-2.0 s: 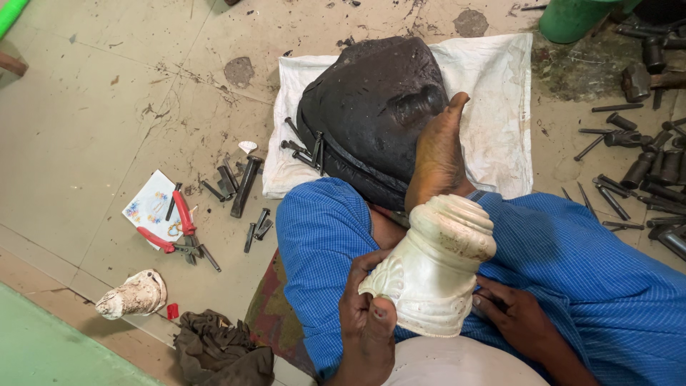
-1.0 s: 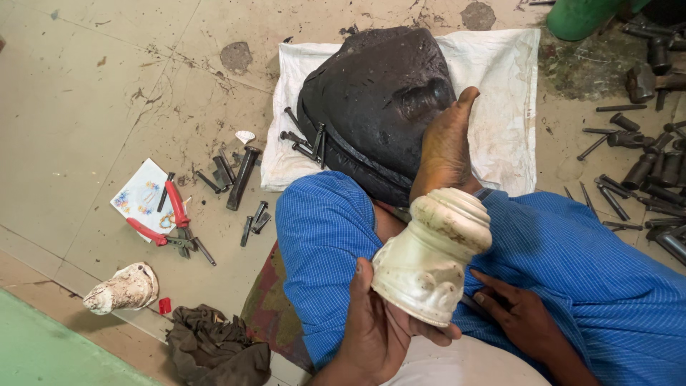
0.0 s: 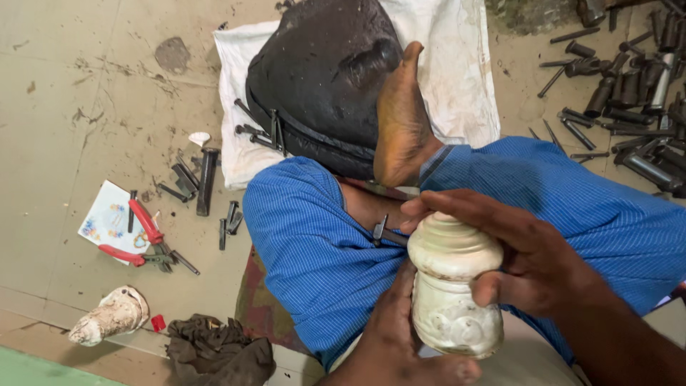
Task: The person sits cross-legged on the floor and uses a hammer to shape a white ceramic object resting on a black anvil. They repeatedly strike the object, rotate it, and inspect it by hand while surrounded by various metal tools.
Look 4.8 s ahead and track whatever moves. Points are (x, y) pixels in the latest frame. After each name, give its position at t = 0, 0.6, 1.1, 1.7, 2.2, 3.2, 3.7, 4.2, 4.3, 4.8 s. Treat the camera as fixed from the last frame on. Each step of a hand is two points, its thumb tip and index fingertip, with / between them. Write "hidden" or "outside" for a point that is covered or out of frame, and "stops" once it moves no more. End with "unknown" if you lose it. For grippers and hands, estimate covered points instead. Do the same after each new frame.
white embossed hollow ornament: (456, 287) (452, 278) (454, 286) (445, 290) (437, 292) (446, 285) stops
left hand: (475, 358)/(443, 243) (484, 351)/(455, 260) (486, 353)/(452, 258) (467, 357)/(442, 260) (444, 360)/(445, 269) (465, 350)/(441, 269) (475, 370)/(447, 271) (481, 364)/(446, 264) (482, 367)/(445, 259) (482, 371)/(433, 256)
right hand: (478, 292)/(430, 193) (525, 231)/(435, 195) (548, 229)/(436, 203) (470, 339)/(460, 242) (487, 367)/(464, 243) (503, 341)/(475, 238) (507, 346)/(482, 239) (509, 345)/(481, 241) (510, 344)/(482, 242) (503, 341)/(484, 249)

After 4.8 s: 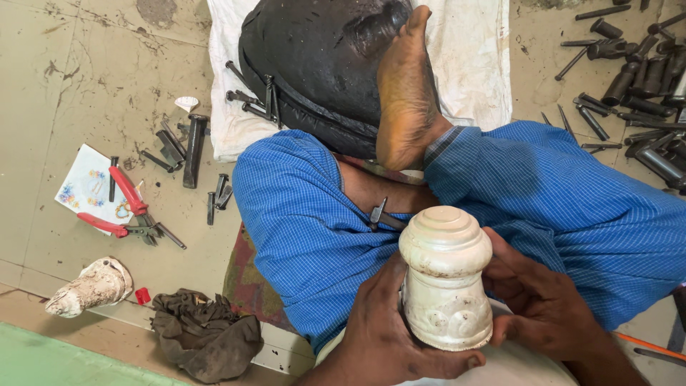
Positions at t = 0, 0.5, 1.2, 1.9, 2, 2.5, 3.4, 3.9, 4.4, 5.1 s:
white embossed hollow ornament: (446, 279) (442, 263) (434, 240) (436, 262) (445, 269) (450, 219) (435, 227) (392, 217) (359, 236) (372, 282)
speckled white tapered mould core: (90, 287) (90, 287) (90, 287) (90, 287) (90, 287) (90, 287) (319, 252) (328, 240) (308, 243) (312, 278)
left hand: (479, 366)/(435, 244) (437, 308)/(439, 249) (409, 254)/(424, 241) (425, 290)/(418, 232) (425, 293)/(420, 241) (128, 289)/(73, 356) (286, 269)/(300, 223) (286, 316)/(253, 197) (306, 258)/(286, 203) (294, 307)/(280, 232)
right hand: (499, 331)/(486, 236) (502, 313)/(484, 237) (493, 276)/(479, 245) (510, 288)/(511, 212) (493, 297)/(475, 211) (468, 227)/(456, 190) (446, 208)/(440, 189) (393, 225)/(388, 191) (375, 247)/(369, 209) (384, 313)/(379, 246)

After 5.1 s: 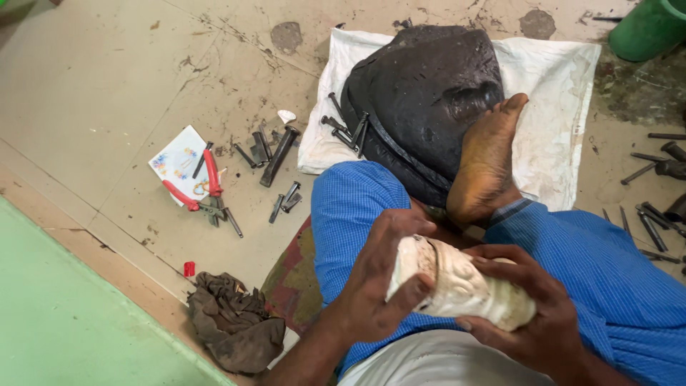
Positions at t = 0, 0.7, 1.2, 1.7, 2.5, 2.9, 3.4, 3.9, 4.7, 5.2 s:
white embossed hollow ornament: (477, 287) (474, 266) (478, 272) (440, 270) (433, 278) (435, 276) (434, 276) (435, 277) (461, 273) (484, 270)
speckled white tapered mould core: (414, 272) (416, 268) (436, 317) (446, 330) (444, 328) (450, 331) (450, 333) (451, 334) (464, 343) (475, 340)
small black-handled hammer: (530, 331) (530, 331) (530, 331) (530, 331) (568, 289) (534, 302) (510, 299) (544, 281) (621, 311) (589, 302)
left hand: (428, 280)/(421, 222) (437, 268)/(418, 201) (438, 234)/(466, 222) (437, 256)/(431, 215) (438, 260)/(442, 242) (442, 262)/(444, 245) (441, 264)/(444, 247) (442, 268)/(444, 251) (481, 281)/(468, 217) (520, 281)/(490, 208)
right hand: (458, 327)/(475, 265) (478, 272)/(476, 212) (502, 273)/(457, 203) (479, 247)/(480, 215) (561, 321)/(564, 286) (552, 337)/(545, 298) (564, 334)/(545, 310) (554, 358)/(527, 325) (617, 338)/(624, 305) (595, 313)/(576, 303)

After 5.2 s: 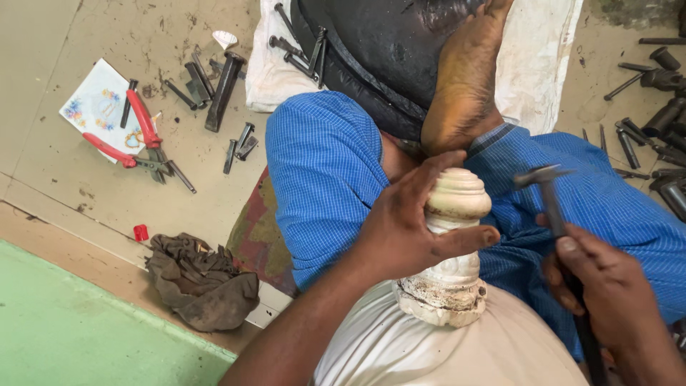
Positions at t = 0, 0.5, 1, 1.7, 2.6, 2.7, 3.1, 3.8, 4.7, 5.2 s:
white embossed hollow ornament: (450, 231) (455, 235) (435, 214) (414, 201) (439, 218) (438, 219) (438, 210) (437, 203) (434, 216) (435, 219)
speckled white tapered mould core: (441, 303) (441, 303) (435, 273) (427, 251) (437, 264) (437, 263) (434, 258) (434, 248) (429, 262) (429, 265)
small black-handled hammer: (560, 236) (529, 248) (561, 235) (468, 207) (509, 215) (514, 206) (498, 206) (550, 174) (488, 196) (503, 213)
left hand: (489, 242)/(457, 155) (484, 240)/(479, 181) (442, 202)/(443, 175) (417, 181)/(401, 163) (445, 197)/(451, 197) (444, 196)/(451, 197) (444, 187)/(450, 184) stops
right hand: (566, 249)/(547, 239) (532, 272)/(533, 241) (544, 258)/(539, 252) (441, 252)/(444, 222) (526, 262)/(514, 222) (527, 258)/(516, 218) (533, 270)/(522, 241) (543, 246)/(539, 220) (522, 256)/(510, 228) (536, 278)/(521, 252)

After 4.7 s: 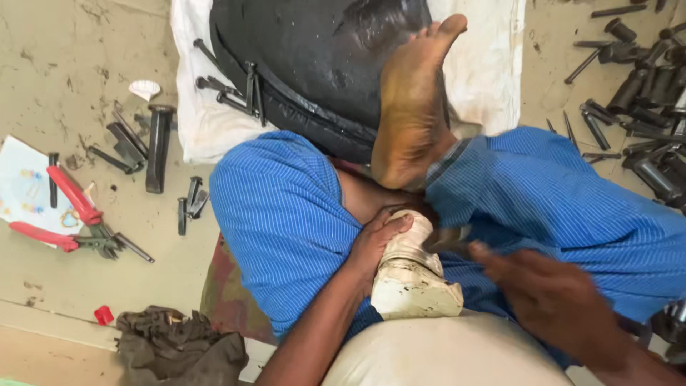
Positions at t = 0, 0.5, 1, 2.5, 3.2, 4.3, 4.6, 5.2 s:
white embossed hollow ornament: (411, 240) (412, 242) (410, 241) (456, 265) (502, 253) (391, 248) (375, 280) (382, 306)
speckled white tapered mould core: (414, 292) (414, 294) (412, 294) (456, 339) (446, 291) (354, 200) (380, 217) (396, 248)
small black-handled hammer: (459, 244) (475, 253) (460, 258) (550, 229) (589, 207) (433, 218) (420, 269) (486, 211)
left hand: (410, 206)/(415, 200) (410, 206)/(418, 200) (410, 215)/(417, 209) (480, 250)/(447, 193) (464, 331)/(409, 211) (325, 202)/(334, 203) (344, 188)/(359, 216) (367, 215)/(375, 249)
right hand: (506, 274)/(488, 249) (523, 294)/(504, 270) (513, 294)/(499, 268) (522, 240)/(521, 217) (553, 226)/(564, 196) (393, 272)/(389, 221) (410, 297)/(408, 296) (494, 253)/(484, 207)

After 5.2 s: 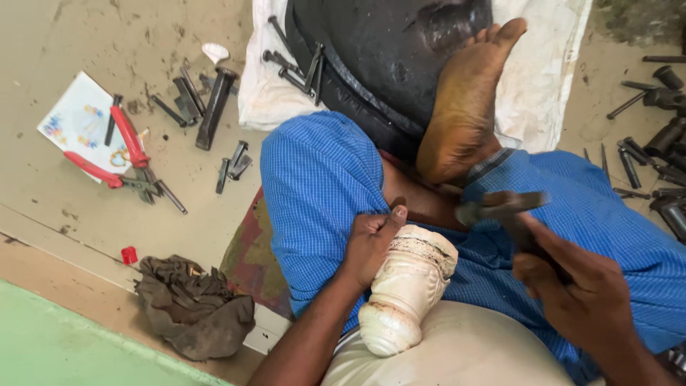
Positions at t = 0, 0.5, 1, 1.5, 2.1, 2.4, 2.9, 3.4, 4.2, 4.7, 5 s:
white embossed hollow ornament: (402, 298) (402, 302) (402, 315) (396, 306) (392, 298) (387, 291) (392, 296) (392, 285) (391, 293) (463, 255) (534, 298)
speckled white tapered mould core: (426, 246) (428, 249) (430, 262) (419, 251) (415, 238) (411, 225) (426, 240) (426, 230) (422, 238) (438, 204) (435, 273)
small black-handled hammer: (520, 227) (454, 235) (443, 250) (476, 256) (525, 251) (558, 269) (508, 253) (546, 253) (548, 240) hidden hidden
left hand: (404, 209)/(403, 244) (409, 209)/(399, 247) (408, 213)/(399, 249) (393, 211)/(401, 236) (378, 206)/(396, 230) (358, 208)/(393, 222) (369, 223)/(430, 237) (376, 221)/(431, 235) (386, 225)/(424, 234) (398, 213)/(421, 208) (404, 253)/(414, 216)
right hand: (520, 268)/(518, 223) (505, 267)/(490, 232) (504, 270)/(478, 233) (520, 284)/(510, 258) (527, 288)/(522, 274) (541, 282)/(544, 277) (530, 288)/(528, 264) (542, 294)/(536, 277) (556, 274)/(555, 241) (460, 322)/(500, 241) (523, 335)/(554, 260)

